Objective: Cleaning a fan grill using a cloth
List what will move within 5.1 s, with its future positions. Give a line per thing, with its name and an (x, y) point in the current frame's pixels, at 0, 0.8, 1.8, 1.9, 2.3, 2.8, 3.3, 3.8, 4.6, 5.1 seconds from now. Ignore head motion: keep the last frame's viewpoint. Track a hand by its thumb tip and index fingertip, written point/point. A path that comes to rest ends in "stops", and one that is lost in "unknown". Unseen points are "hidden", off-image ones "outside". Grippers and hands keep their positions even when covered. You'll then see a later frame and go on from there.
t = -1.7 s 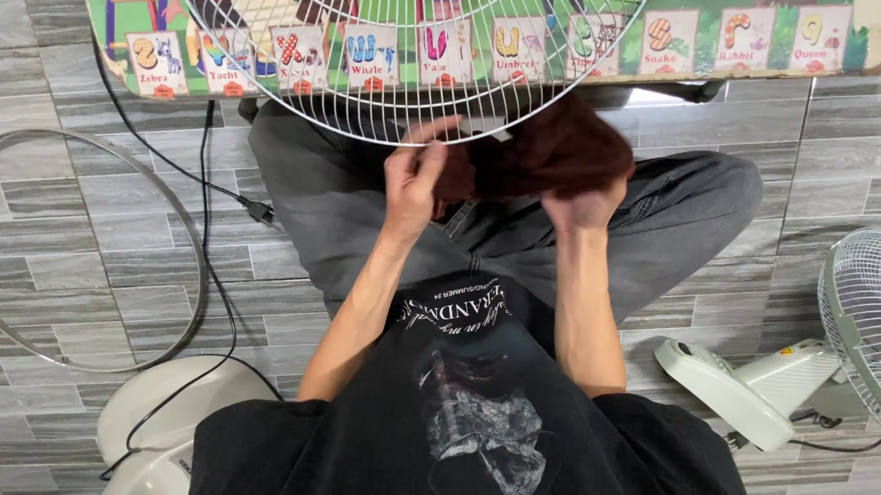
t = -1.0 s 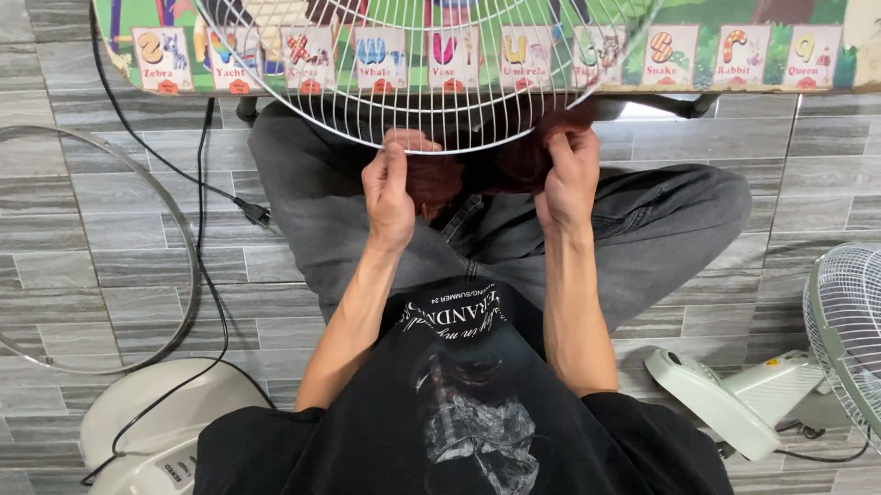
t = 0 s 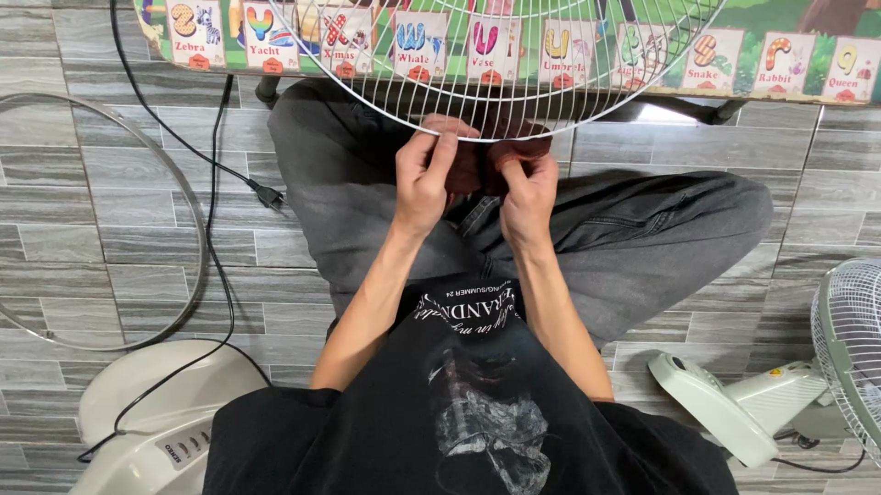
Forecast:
dark maroon cloth: (507, 148) (509, 137) (532, 129) (532, 130) (542, 141) (540, 132) (542, 132) (547, 134) (558, 132) (550, 122)
left hand: (452, 135)/(475, 139) (459, 136)/(477, 143) (481, 139)/(489, 143) stops
right hand: (497, 156)/(502, 154) (518, 120)/(529, 132) (526, 117)/(546, 105) (521, 121)/(548, 108) (514, 148)/(544, 128) (522, 135)/(546, 122) (516, 138)/(549, 115) (514, 140)/(546, 120) (526, 144)/(555, 116) (532, 110)/(565, 96)

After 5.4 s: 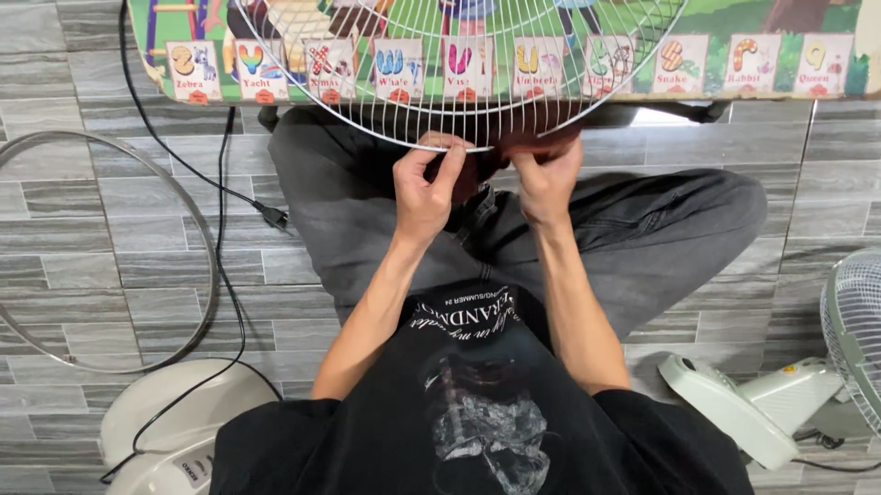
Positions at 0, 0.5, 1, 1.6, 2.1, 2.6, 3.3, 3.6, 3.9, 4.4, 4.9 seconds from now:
left hand: (461, 147)/(471, 152) (461, 148)/(471, 151) (458, 148)/(468, 153) (474, 157)/(484, 148) (485, 153)/(490, 157) stops
right hand: (506, 150)/(536, 127) (508, 155)/(538, 128) (511, 123)/(526, 115) (504, 152)/(534, 132) (519, 122)/(537, 115) (513, 137)/(534, 133) (519, 152)/(540, 132) (517, 154)/(542, 138) (519, 154)/(539, 140) (525, 128)/(540, 117) (532, 140)/(552, 135)

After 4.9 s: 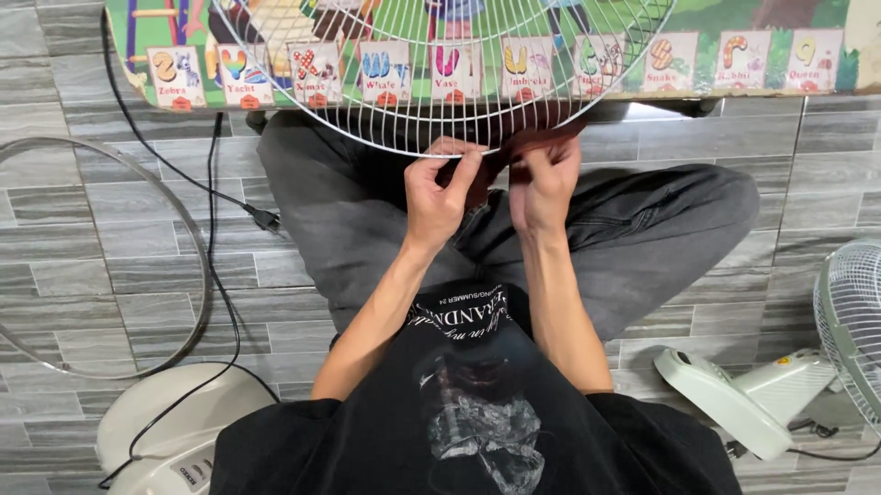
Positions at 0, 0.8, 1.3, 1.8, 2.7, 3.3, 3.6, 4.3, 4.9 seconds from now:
right hand: (523, 138)/(543, 133) (521, 143)/(541, 129) (518, 163)/(540, 131) (517, 155)/(542, 136) (515, 136)/(535, 124) (512, 158)/(540, 145) (513, 159)/(544, 138) (525, 136)/(544, 119) (524, 153)/(562, 123)

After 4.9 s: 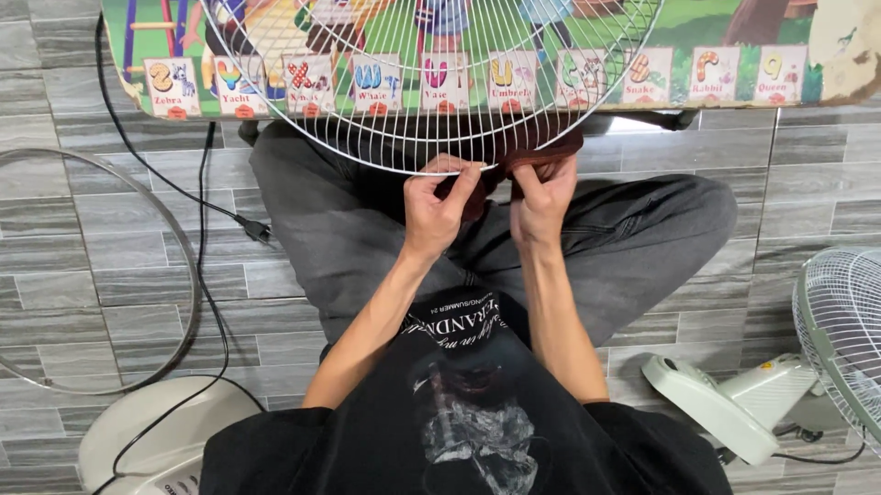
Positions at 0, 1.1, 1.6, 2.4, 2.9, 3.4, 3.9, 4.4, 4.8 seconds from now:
white wire fan grill: (432, 70) (429, 74) (424, 75) (443, 77) stops
dark maroon cloth: (534, 146) (530, 147) (526, 144) (494, 161) (486, 153) (497, 162) (504, 166) (494, 152) (502, 158)
left hand: (478, 168)/(479, 174) (479, 170)/(482, 177) (475, 169)/(478, 176) (446, 173)/(456, 164) (449, 170)/(452, 179) stops
right hand: (514, 162)/(551, 133) (510, 159)/(542, 136) (510, 155)/(537, 134) (470, 179)/(493, 161) (487, 149)/(497, 147) (474, 170)/(505, 150) (478, 177)/(509, 155) (484, 152)/(504, 136) (473, 169)/(504, 147)

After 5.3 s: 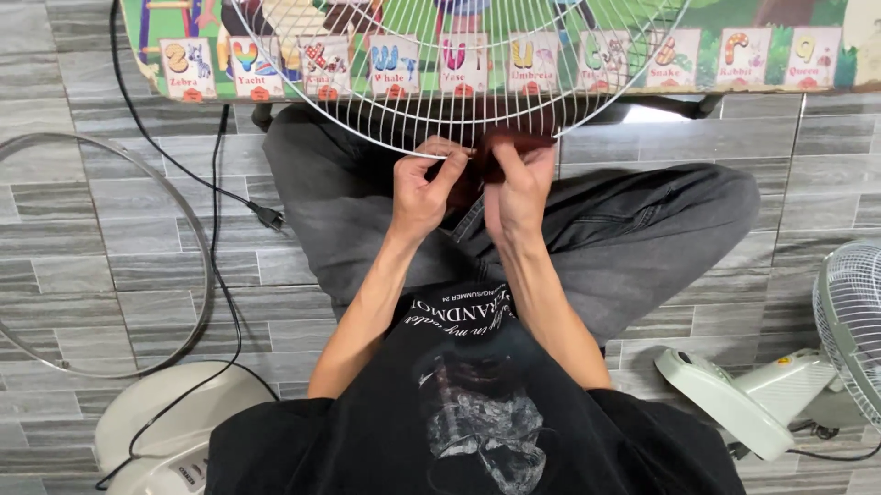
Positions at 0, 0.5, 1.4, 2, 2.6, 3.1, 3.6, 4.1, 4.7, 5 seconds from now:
dark maroon cloth: (509, 146) (518, 145) (522, 145) (511, 134) (530, 146) (531, 142) (516, 145) (538, 144) (530, 132) (536, 142)
right hand: (495, 137)/(522, 114) (487, 157)/(528, 128) (503, 158)/(531, 134) (508, 125)/(522, 107) (502, 154)/(538, 129) (506, 154)/(541, 125) (481, 156)/(523, 129) (516, 149)/(547, 127) (518, 139)/(550, 116) (513, 154)/(544, 128)

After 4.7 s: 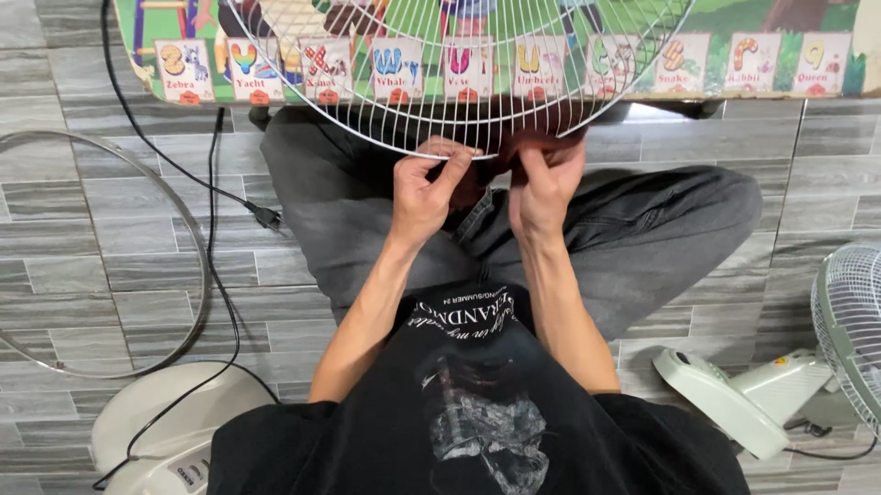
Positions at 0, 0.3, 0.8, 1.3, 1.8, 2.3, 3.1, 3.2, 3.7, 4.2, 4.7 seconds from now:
left hand: (469, 153)/(475, 163) (472, 156)/(478, 164) (472, 154)/(477, 162) (472, 157)/(479, 163) (470, 158)/(477, 162) (470, 155)/(477, 160) (494, 158)/(503, 155) stops
right hand: (521, 144)/(554, 122) (516, 158)/(548, 133) (522, 133)/(555, 110) (513, 160)/(553, 131) (516, 134)/(547, 116) (499, 157)/(536, 130) (523, 153)/(550, 137) (521, 151)/(554, 131) (531, 123)/(547, 118) (524, 153)/(548, 140) (528, 137)/(552, 123)

